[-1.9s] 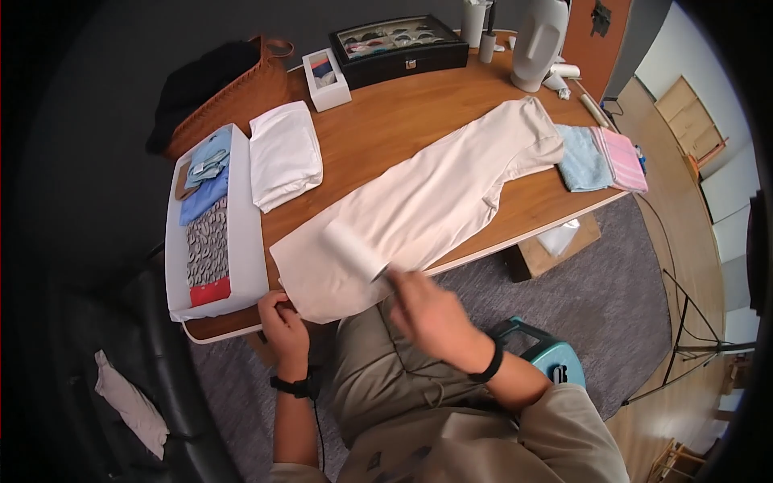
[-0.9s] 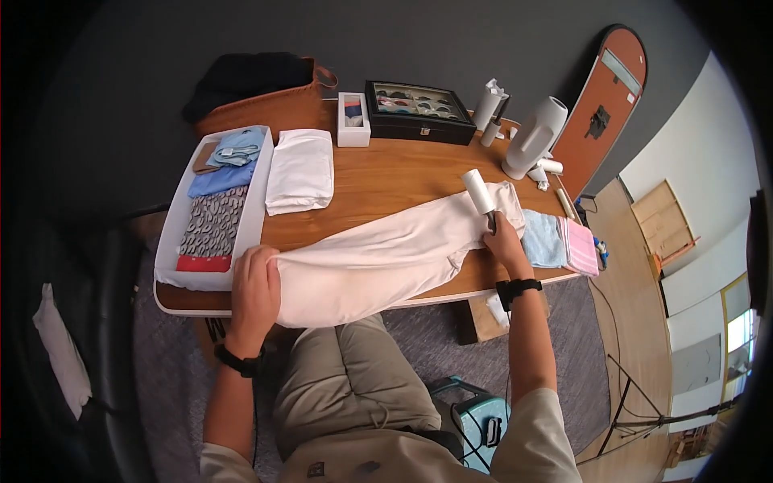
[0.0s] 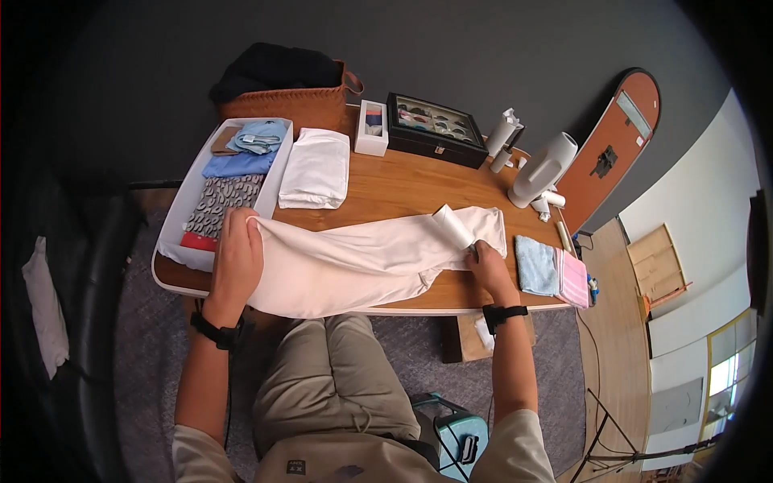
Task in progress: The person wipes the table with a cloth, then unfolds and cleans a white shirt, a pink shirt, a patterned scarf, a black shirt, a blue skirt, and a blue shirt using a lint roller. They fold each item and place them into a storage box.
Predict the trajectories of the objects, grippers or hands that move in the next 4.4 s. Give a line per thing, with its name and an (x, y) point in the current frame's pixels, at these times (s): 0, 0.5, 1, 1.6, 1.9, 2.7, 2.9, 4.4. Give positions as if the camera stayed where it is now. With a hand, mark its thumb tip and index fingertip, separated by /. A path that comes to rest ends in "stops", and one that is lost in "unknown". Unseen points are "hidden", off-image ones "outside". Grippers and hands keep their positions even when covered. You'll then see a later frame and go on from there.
pale pink shirt: (374, 257) (381, 255) (397, 258) (391, 259) (391, 259) (390, 267) (386, 264) (415, 245)
white lint roller with dark handle: (457, 231) (582, 194) (508, 173) (470, 205) (485, 213) (488, 236) (504, 219) (619, 230)
left hand: (251, 221)/(252, 216) (245, 222)/(250, 219) (304, 246)/(301, 224) (298, 232)/(303, 217) (298, 231)/(294, 202) (290, 242)/(297, 230) (289, 219)/(295, 204) (313, 284)/(308, 277)
right hand: (468, 256)/(474, 251) (566, 226)/(566, 221) (515, 206)/(516, 204) (483, 232)/(484, 229) (489, 240)/(491, 240) (495, 270)/(499, 258) (502, 248)/(504, 251) (588, 259)/(586, 257)

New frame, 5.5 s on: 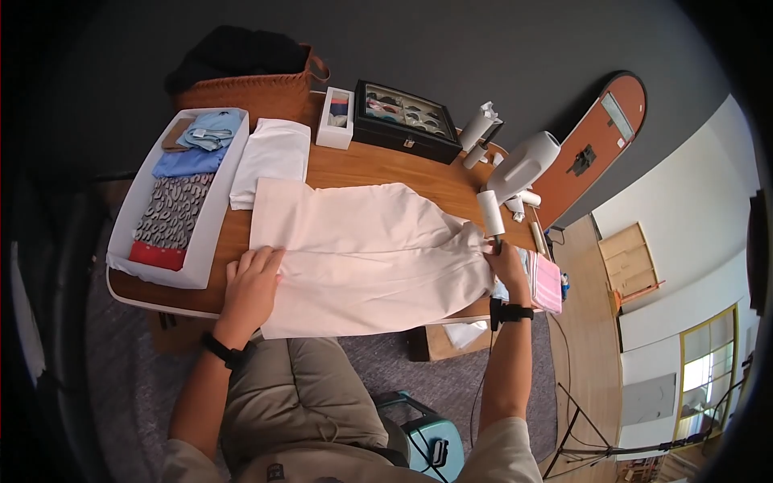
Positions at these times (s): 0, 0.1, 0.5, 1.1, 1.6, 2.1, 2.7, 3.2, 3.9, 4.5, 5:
pale pink shirt: (372, 257) (368, 258) (364, 263) (371, 259) (374, 262) (375, 270) (360, 265) (375, 275) (369, 271) (377, 269) (370, 273)
white lint roller with dark handle: (492, 217) (476, 224) (524, 207) (590, 255) (591, 294) (601, 253) (501, 222) (563, 272) (506, 254) (507, 259) (453, 281)
left hand: (277, 279)/(279, 251) (265, 279)/(268, 253) (250, 278)/(253, 256) (266, 277)/(265, 254) (264, 282)/(261, 267) (237, 279)/(238, 274) (233, 281)/(239, 268) (246, 279)/(248, 266) (266, 282)/(258, 259) (289, 272)/(283, 243) (258, 280)/(261, 256)
right hand: (484, 253)/(492, 248) (472, 257)/(481, 253) (511, 241)/(519, 245) (545, 283)/(561, 283) (545, 340)/(564, 331) (550, 290)/(570, 287) (492, 257)/(500, 258) (543, 300)/(547, 297) (499, 280)/(501, 282) (515, 284)/(517, 284) (434, 319)/(443, 317)

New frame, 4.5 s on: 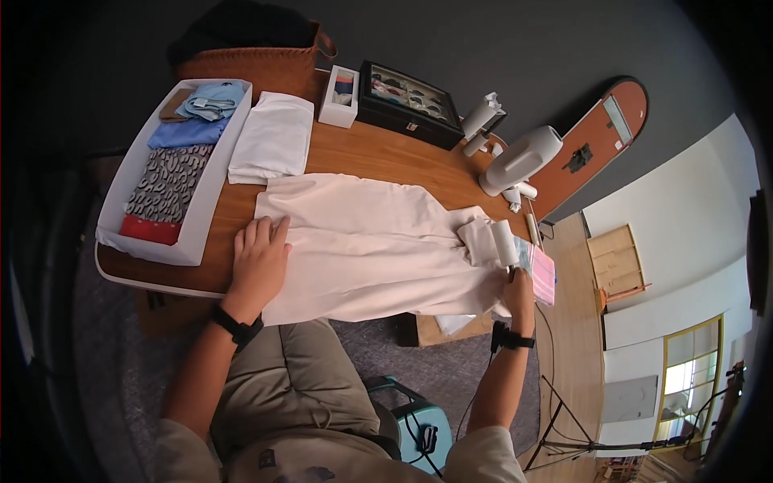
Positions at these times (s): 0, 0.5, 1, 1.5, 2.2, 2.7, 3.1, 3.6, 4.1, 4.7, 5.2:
pale pink shirt: (377, 250) (372, 253) (363, 253) (362, 252) (362, 253) (362, 253) (374, 253) (361, 252) (356, 253) (366, 253) (378, 252)
white lint roller with dark handle: (505, 248) (454, 266) (268, 269) (309, 261) (441, 265) (416, 257) (356, 269) (305, 259) (310, 256) (348, 255) (364, 256)
left hand: (288, 250)/(283, 219) (256, 257)/(260, 232) (245, 256)/(244, 222) (253, 253)/(261, 231) (253, 255)/(260, 232) (253, 255)/(260, 232) (253, 254)/(259, 232) (253, 254)/(258, 233) (253, 256)/(257, 231) (251, 254)/(256, 235) (253, 254)/(261, 236)
right hand: (511, 273)/(513, 273) (433, 303)/(443, 301) (277, 330)/(284, 299) (315, 322)/(319, 288) (433, 300)/(441, 285) (405, 303)/(418, 288) (356, 317)/(368, 298) (317, 328)/(318, 288) (318, 321)/(321, 280) (346, 319)/(353, 282) (362, 315)/(369, 280)

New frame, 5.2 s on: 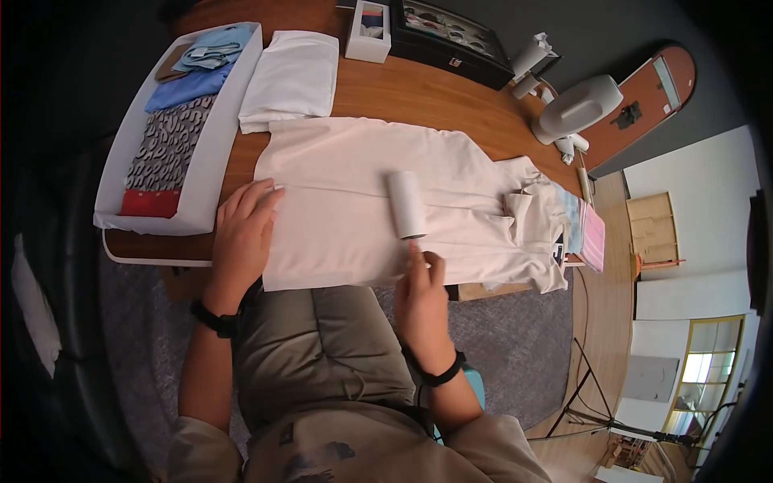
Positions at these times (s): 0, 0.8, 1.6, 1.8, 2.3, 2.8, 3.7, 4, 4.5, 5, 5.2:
pale pink shirt: (425, 205) (416, 207) (425, 213) (425, 215) (428, 201) (434, 196) (424, 182) (425, 187) stops
white lint roller with dark handle: (407, 210) (482, 246) (587, 275) (582, 277) (615, 214) (568, 211) (421, 226) (506, 230) (526, 228) (423, 238) (502, 231)
left hand: (271, 214)/(280, 192) (271, 214)/(280, 191) (270, 239)/(277, 220) (273, 257)/(279, 234) (301, 234)/(302, 203) (311, 267)/(311, 203) (303, 272)/(308, 209) unknown
right hand: (404, 280)/(414, 239) (472, 303)/(483, 273) (554, 293)/(558, 291) (549, 279)/(548, 283) (574, 224)/(579, 226) (535, 247)/(543, 251) (425, 283)/(431, 259) (497, 271)/(505, 256) (507, 280)/(519, 263) (426, 295)/(435, 273) (492, 277)/(501, 262)

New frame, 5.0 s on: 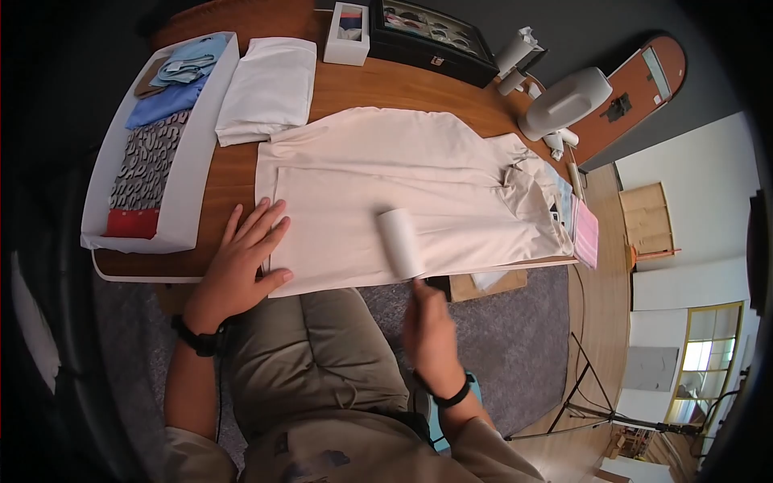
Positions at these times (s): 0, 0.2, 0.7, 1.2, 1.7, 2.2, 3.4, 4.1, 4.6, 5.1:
pale pink shirt: (405, 196) (405, 199) (408, 201) (412, 202) (418, 203) (418, 199) (408, 196) (430, 207) (424, 234) (411, 238)
white lint roller with dark handle: (402, 249) (486, 237) (561, 240) (470, 257) (548, 257) (572, 162) (507, 105) stops
left hand: (285, 274)/(288, 220) (284, 276)/(288, 219) (286, 277)/(288, 221) (287, 276)/(289, 221) (286, 278)/(287, 222) (286, 275)/(284, 225) (284, 259)/(284, 225) (281, 237)/(269, 181) (299, 355)/(330, 338) (309, 372)/(315, 368)
right hand: (411, 304)/(419, 282) (480, 281)/(489, 266) (541, 282)/(550, 270) (470, 304)/(480, 286) (541, 289)/(549, 283) (580, 210)/(586, 193) (535, 90)/(550, 84) (583, 291)/(583, 282) (558, 344)/(558, 339) (524, 339)/(523, 334)

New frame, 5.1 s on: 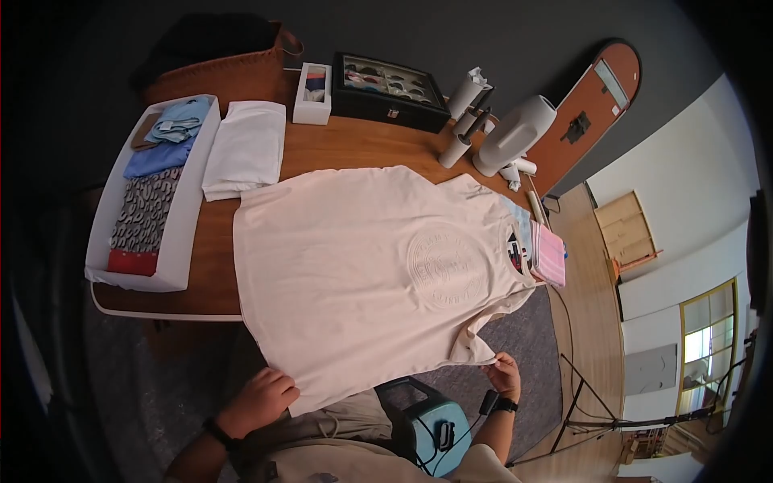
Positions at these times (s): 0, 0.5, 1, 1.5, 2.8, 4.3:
pale pink shirt: (374, 278) (381, 266) (380, 265) (380, 252) (383, 260) (387, 272)
left hand: (290, 400)/(295, 396) (293, 396)/(295, 394) (286, 385)/(288, 382) (296, 384)/(288, 367) (291, 371)/(293, 356) (280, 371)/(316, 371)
right hand: (497, 361)/(495, 357) (477, 320)/(478, 315) (486, 310)/(489, 301) (461, 334)/(459, 333) (461, 344)/(452, 334) (483, 311)/(475, 316)

